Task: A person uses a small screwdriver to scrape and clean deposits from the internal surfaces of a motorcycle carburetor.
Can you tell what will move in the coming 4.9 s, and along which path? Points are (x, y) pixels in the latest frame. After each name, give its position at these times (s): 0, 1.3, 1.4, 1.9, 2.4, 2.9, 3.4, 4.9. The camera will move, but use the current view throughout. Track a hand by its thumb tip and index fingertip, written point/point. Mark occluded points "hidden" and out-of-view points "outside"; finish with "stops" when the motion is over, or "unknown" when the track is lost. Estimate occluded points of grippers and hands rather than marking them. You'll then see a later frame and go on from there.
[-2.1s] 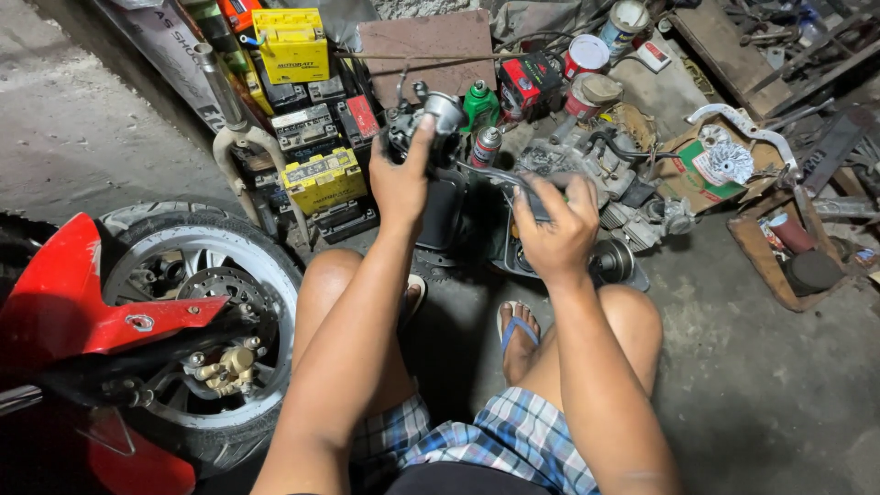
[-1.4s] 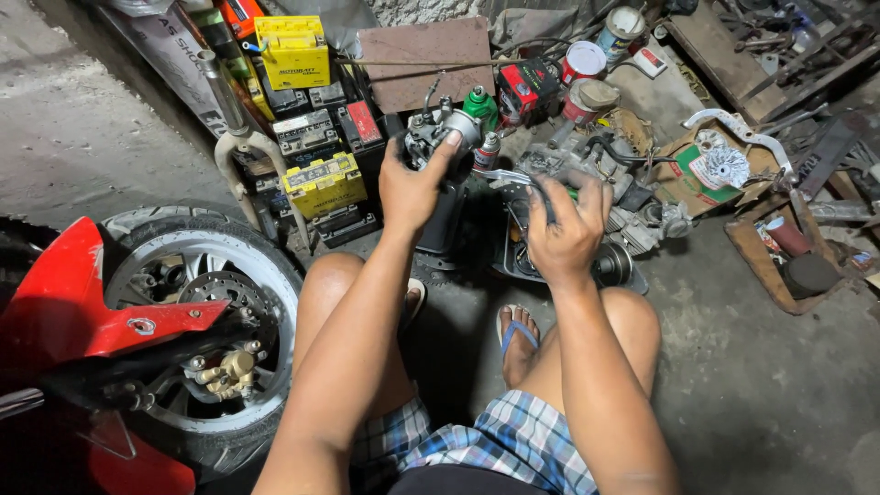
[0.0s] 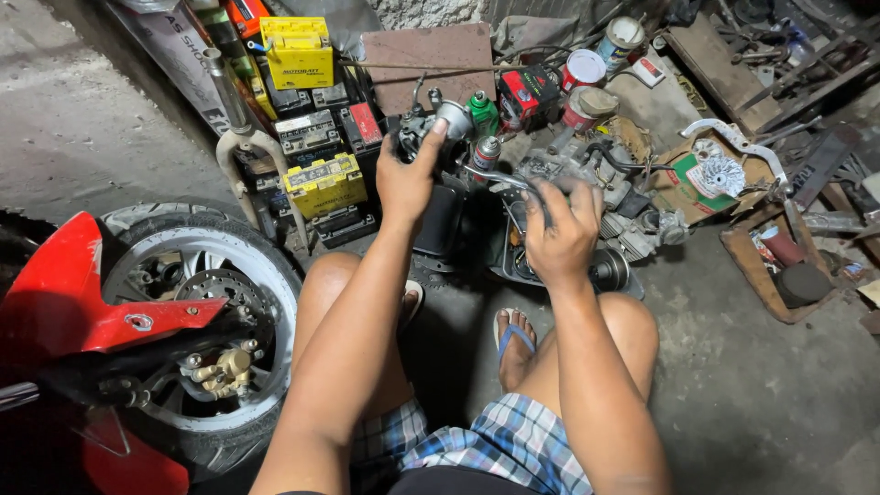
small green-handled screwdriver: (514, 182) (521, 192) (513, 193) (507, 192) (512, 195) (506, 193) (506, 195) (512, 205)
left hand: (438, 130)/(403, 135) (481, 150)/(417, 116) (484, 150)/(417, 116) (473, 143)/(419, 119) (473, 147)/(419, 123) (473, 145)/(418, 121) stops
right hand: (529, 190)/(530, 184) (520, 194)/(538, 207) (508, 196)/(526, 205) (504, 203)/(513, 192) (515, 200)/(522, 192) (510, 201)/(511, 194) (520, 196)/(513, 205) (501, 205)/(512, 207)

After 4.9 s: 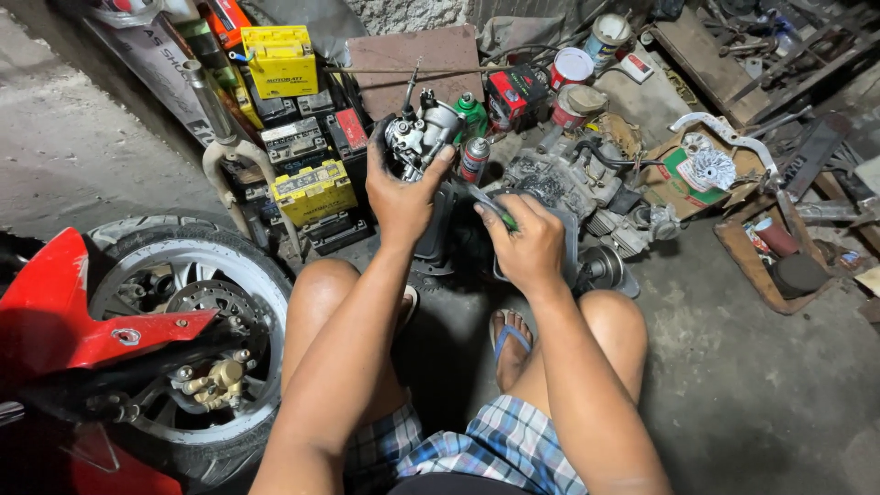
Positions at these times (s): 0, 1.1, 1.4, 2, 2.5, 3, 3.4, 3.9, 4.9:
small green-handled screwdriver: (492, 206) (486, 203) (479, 205) (470, 200) (493, 207) (486, 191) (480, 201) (504, 201) (497, 198)
left hand: (454, 153)/(390, 123) (454, 155)/(391, 120) (453, 156)/(391, 121) (460, 161)/(391, 119) (438, 147)/(374, 117) (414, 138)/(388, 134) (415, 135)/(379, 131) (422, 135)/(380, 127) (357, 116)/(394, 127)
right hand: (481, 206)/(492, 208) (492, 201)/(489, 219) (474, 212)/(473, 227) (480, 210)/(472, 236) (485, 206)/(486, 209) (496, 201)/(500, 194) (489, 211)/(493, 225) (503, 202)/(504, 199) (493, 210)/(497, 205)

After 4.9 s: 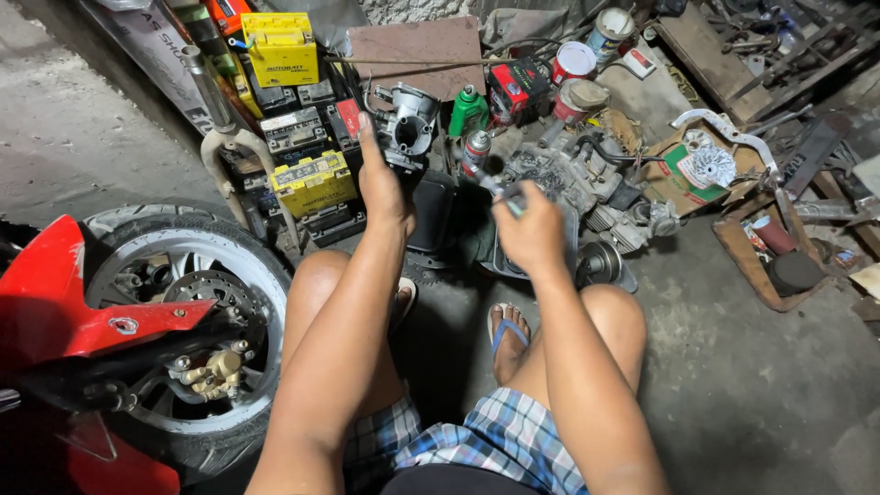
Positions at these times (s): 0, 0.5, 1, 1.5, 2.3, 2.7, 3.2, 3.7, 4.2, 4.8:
silver motorcycle carburetor: (408, 127) (407, 126) (409, 115) (400, 114) (410, 121) (417, 129) (440, 138) (456, 131) (455, 135) (446, 133)
small green-handled screwdriver: (500, 191) (463, 218) (496, 170) (490, 171) (504, 179) (506, 179) (502, 183) (520, 188) stops
left hand: (362, 105)/(398, 118) (359, 98)/(398, 125) (374, 107)/(389, 116) (389, 115)/(377, 118) (418, 121)/(393, 127) (433, 129)/(390, 127) (468, 151)/(415, 135) (475, 189)/(418, 107) (461, 172)/(417, 121) (440, 151)/(406, 133)
right hand: (497, 203)/(500, 199) (465, 224)/(473, 226) (510, 187)/(506, 178) (510, 193)/(511, 181) (516, 189)/(518, 179) (522, 188)/(525, 178) (510, 192)/(516, 181) (517, 192)/(518, 185) (517, 186)/(517, 182) (521, 189)/(521, 191)

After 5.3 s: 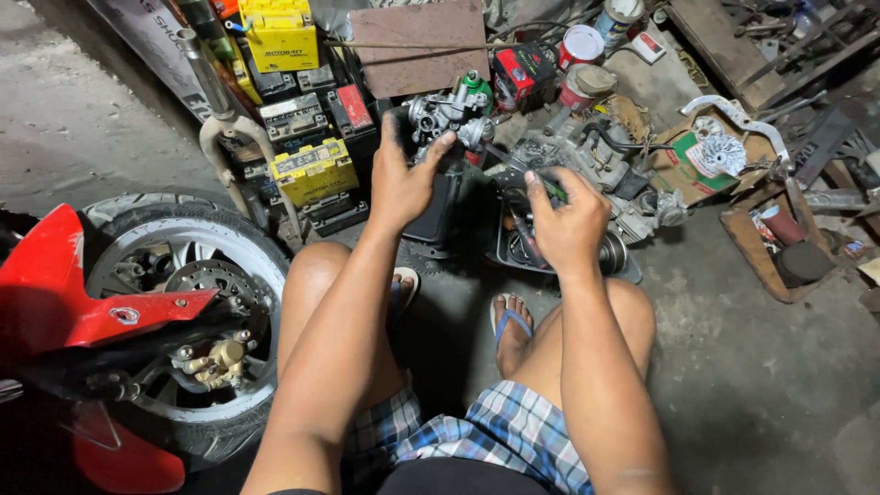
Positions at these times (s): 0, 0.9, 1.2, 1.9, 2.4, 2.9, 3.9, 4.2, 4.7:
silver motorcycle carburetor: (450, 120) (445, 127) (448, 129) (482, 115) (491, 110) (476, 118) (435, 117) (443, 121) (443, 123)
small green-handled screwdriver: (532, 177) (523, 164) (520, 166) (552, 161) (555, 165) (555, 180) (525, 172) stops
left hand: (444, 136)/(409, 121) (445, 133)/(411, 126) (457, 128)/(419, 116) (444, 147)/(432, 172) (528, 180)/(475, 160) (473, 145)/(447, 112) (454, 129)/(419, 114) (451, 137)/(419, 128) (460, 126)/(426, 122)
right hand: (533, 176)/(537, 175) (532, 171)/(542, 166) (525, 170)/(534, 166) (553, 160)/(564, 165) (553, 160)/(562, 168) (548, 164)/(549, 167) (530, 174)/(535, 176) (525, 172)/(533, 174) (521, 173)/(530, 176)

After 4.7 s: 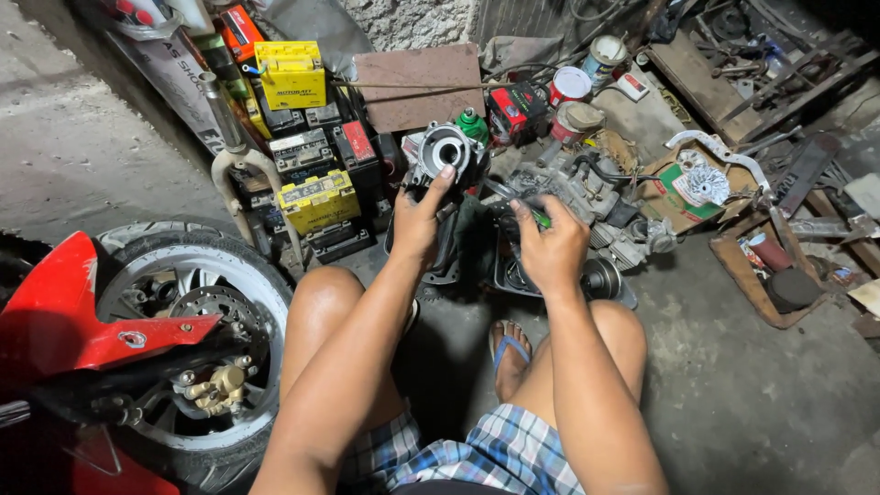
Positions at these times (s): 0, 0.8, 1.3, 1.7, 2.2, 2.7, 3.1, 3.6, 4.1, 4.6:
silver motorcycle carburetor: (443, 158) (431, 155) (438, 157) (447, 162) (464, 145) (461, 146) (467, 147) (469, 149) (453, 146) (458, 147)
small green-handled screwdriver: (517, 201) (515, 196) (516, 197) (503, 213) (518, 198) (515, 199) (521, 200) (527, 204) stops
left hand: (458, 161)/(427, 157) (435, 163)/(415, 159) (442, 168)/(421, 165) (461, 174)/(430, 166) (453, 176)/(441, 160) (451, 169)/(438, 159) (465, 176)/(436, 140) (458, 176)/(433, 144) (448, 172)/(417, 145) (447, 175)/(416, 150)
right hand: (515, 204)/(524, 206) (520, 202)/(531, 203) (517, 202)/(528, 203) (499, 225)/(502, 206) (519, 203)/(519, 189) (512, 204)/(512, 192) (520, 205)/(519, 192) stops

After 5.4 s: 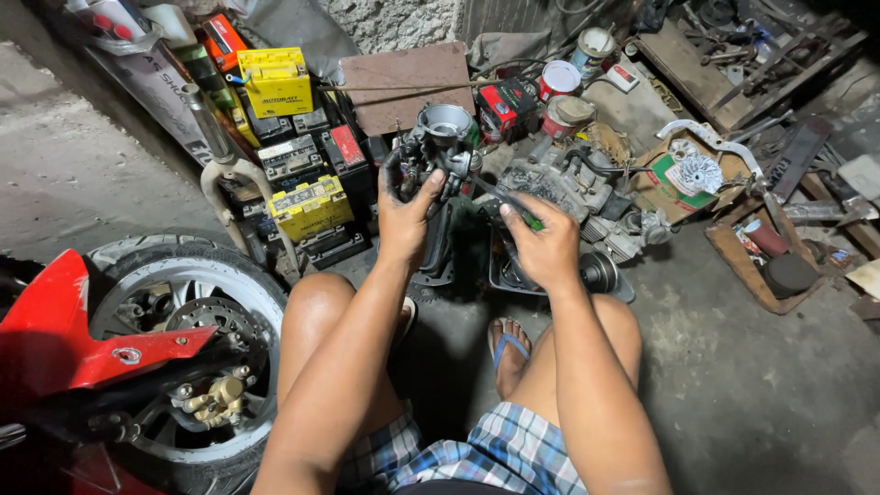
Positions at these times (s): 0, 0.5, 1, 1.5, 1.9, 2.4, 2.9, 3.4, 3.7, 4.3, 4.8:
silver motorcycle carburetor: (437, 148) (439, 150) (437, 157) (438, 159) (448, 158) (444, 154) (443, 157) (442, 157) (436, 156) (445, 160) (454, 164)
left hand: (425, 173)/(393, 151) (428, 173)/(396, 150) (438, 172)/(407, 162) (432, 166)/(412, 163) (445, 175)/(423, 153) (435, 172)/(414, 160) (433, 175)/(410, 159) (435, 170)/(414, 159) (427, 165)/(410, 151) (434, 175)/(414, 158) (434, 176)/(421, 164)
right hand: (504, 209)/(504, 197) (512, 208)/(512, 203) (508, 210)/(510, 208) (506, 207)/(510, 208) (514, 207)/(516, 209) (513, 207)/(517, 208) (511, 212)/(516, 209) (509, 214)/(514, 214) (508, 214)/(514, 214) (505, 215)/(509, 217) (511, 216)/(517, 222)

